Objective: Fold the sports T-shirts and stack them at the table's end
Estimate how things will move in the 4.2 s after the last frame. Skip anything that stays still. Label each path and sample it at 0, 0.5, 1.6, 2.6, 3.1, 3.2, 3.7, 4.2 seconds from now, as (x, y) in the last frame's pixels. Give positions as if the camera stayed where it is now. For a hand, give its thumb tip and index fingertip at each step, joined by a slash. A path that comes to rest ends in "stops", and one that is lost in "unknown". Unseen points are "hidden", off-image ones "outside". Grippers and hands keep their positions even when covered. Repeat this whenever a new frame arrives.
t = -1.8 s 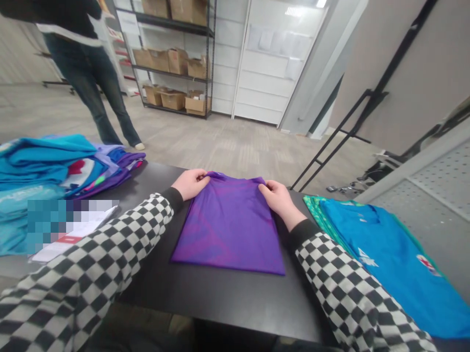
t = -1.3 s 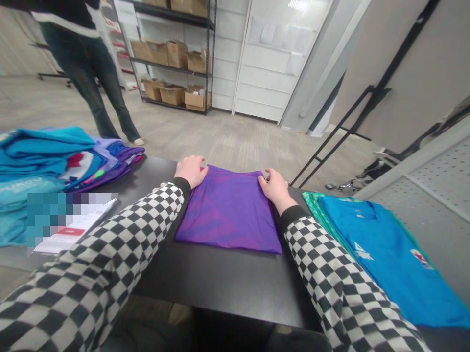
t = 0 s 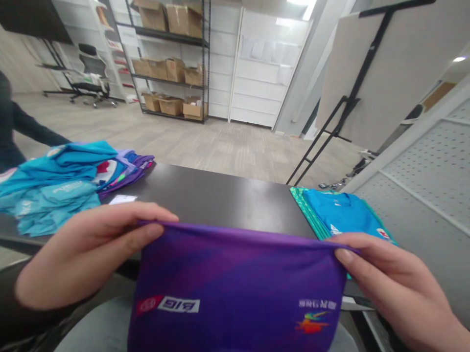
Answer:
purple sports T-shirt with logos: (239, 293) (231, 245) (209, 221) (229, 221) (249, 271) (252, 299) (335, 241) (356, 224)
left hand: (159, 228)/(170, 221) (207, 190)/(205, 192) (175, 243)/(174, 235) (186, 271)/(198, 254) unknown
right hand: (326, 240)/(318, 238) (263, 198)/(260, 199) (261, 192)/(256, 188) (260, 274)/(252, 246) (342, 320)/(315, 303) (395, 346)/(359, 322) outside/(448, 198) (437, 263)/(422, 259)

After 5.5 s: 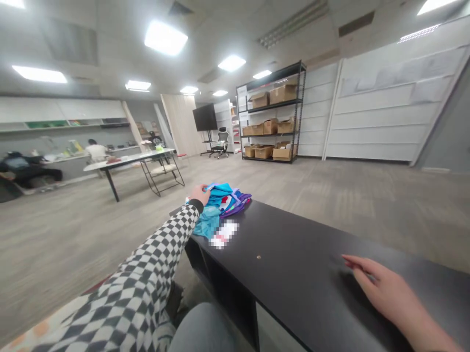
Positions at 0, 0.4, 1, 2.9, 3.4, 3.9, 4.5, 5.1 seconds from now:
blue T-shirt with white calligraphy: (218, 193) (213, 194) (279, 254) (324, 315) (360, 297) (313, 326) (311, 313) (302, 296)
left hand: (214, 192)/(209, 189) (211, 178)/(210, 183) (287, 230)/(280, 224) (381, 242)/(397, 256) unknown
right hand: (351, 266)/(340, 259) (367, 265)/(353, 260) (372, 273)/(353, 262) (400, 273)/(398, 258) outside unknown

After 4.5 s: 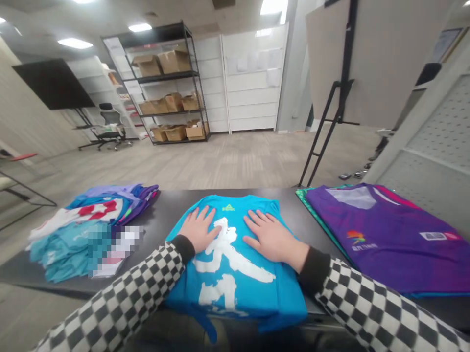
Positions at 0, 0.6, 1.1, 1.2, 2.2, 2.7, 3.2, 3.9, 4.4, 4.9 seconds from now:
blue T-shirt with white calligraphy: (231, 259) (225, 251) (220, 251) (220, 250) (233, 247) (241, 254) (237, 258) (209, 257) (215, 254) (214, 262)
left hand: (219, 227)/(215, 211) (179, 210)/(181, 206) (196, 217)/(194, 208) (194, 218)/(193, 208) (193, 258)/(194, 236) (189, 241)/(193, 234) (204, 205)/(197, 195) (191, 207)/(187, 196) (245, 195)/(243, 186) (257, 204)/(256, 193)
right hand: (245, 235)/(244, 215) (287, 211)/(282, 205) (253, 230)/(256, 210) (254, 230)/(256, 210) (272, 290)/(272, 289) (304, 273)/(307, 270) (266, 205)/(272, 194) (259, 212)/(263, 202) (263, 208)/(265, 196) (262, 211)/(267, 199)

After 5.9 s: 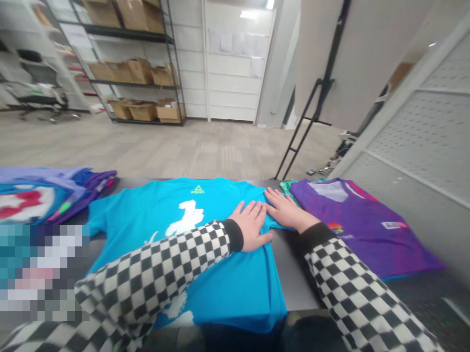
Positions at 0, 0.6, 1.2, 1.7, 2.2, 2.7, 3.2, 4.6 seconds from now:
blue T-shirt with white calligraphy: (191, 249) (215, 237) (215, 234) (213, 236) (213, 235) (212, 241) (210, 243) (214, 247)
white and red paper booklet: (48, 269) (48, 269) (35, 265) (25, 262) (9, 272) stops
left hand: (276, 238)/(268, 211) (168, 191)/(159, 182) (117, 218)/(103, 197) (31, 271)/outside (127, 201)/(133, 196) (150, 203)/(143, 191) (161, 198)/(155, 190) (193, 193)/(188, 179)
right hand: (264, 205)/(264, 192) (267, 200)/(268, 190) (241, 204)/(241, 194) (241, 204)/(241, 193) (243, 205)/(243, 194) (246, 202)/(247, 191) (250, 197)/(253, 189) (216, 198)/(225, 180)

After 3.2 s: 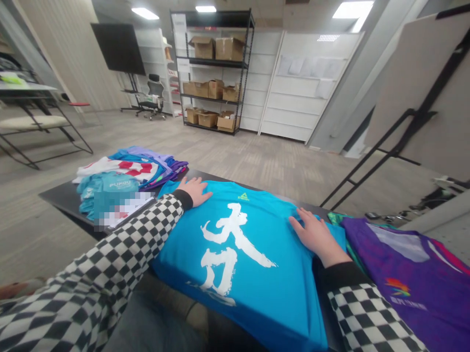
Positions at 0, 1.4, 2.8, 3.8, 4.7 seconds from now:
blue T-shirt with white calligraphy: (239, 246) (241, 251) (233, 251) (230, 250) (227, 249)
left hand: (213, 192)/(208, 184) (237, 196)/(235, 183) (236, 197)/(232, 182) stops
right hand: (290, 218)/(293, 210) (257, 207)/(268, 193) (258, 205)/(269, 193) (283, 204)/(293, 196) (300, 217)/(317, 211)

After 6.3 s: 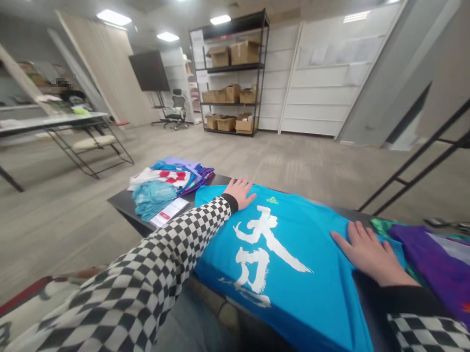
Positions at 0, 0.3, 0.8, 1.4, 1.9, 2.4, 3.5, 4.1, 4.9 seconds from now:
blue T-shirt with white calligraphy: (270, 249) (270, 249) (271, 250) (271, 250) (269, 248) (267, 249) (269, 253) (271, 254) (279, 262)
left hand: (254, 194)/(251, 182) (219, 197)/(214, 188) (191, 186)/(193, 178) (209, 196)/(210, 189) (204, 188)/(200, 183) (223, 200)/(216, 187) (224, 248)/(226, 226) (207, 194)/(202, 191) unknown
right hand: (334, 230)/(350, 222) (341, 229)/(356, 226) (340, 233)/(352, 223) (341, 230)/(353, 224) (339, 231)/(352, 225) (336, 230)/(350, 223) (318, 265)/(316, 240) (326, 216)/(322, 205) (325, 228)/(313, 216)

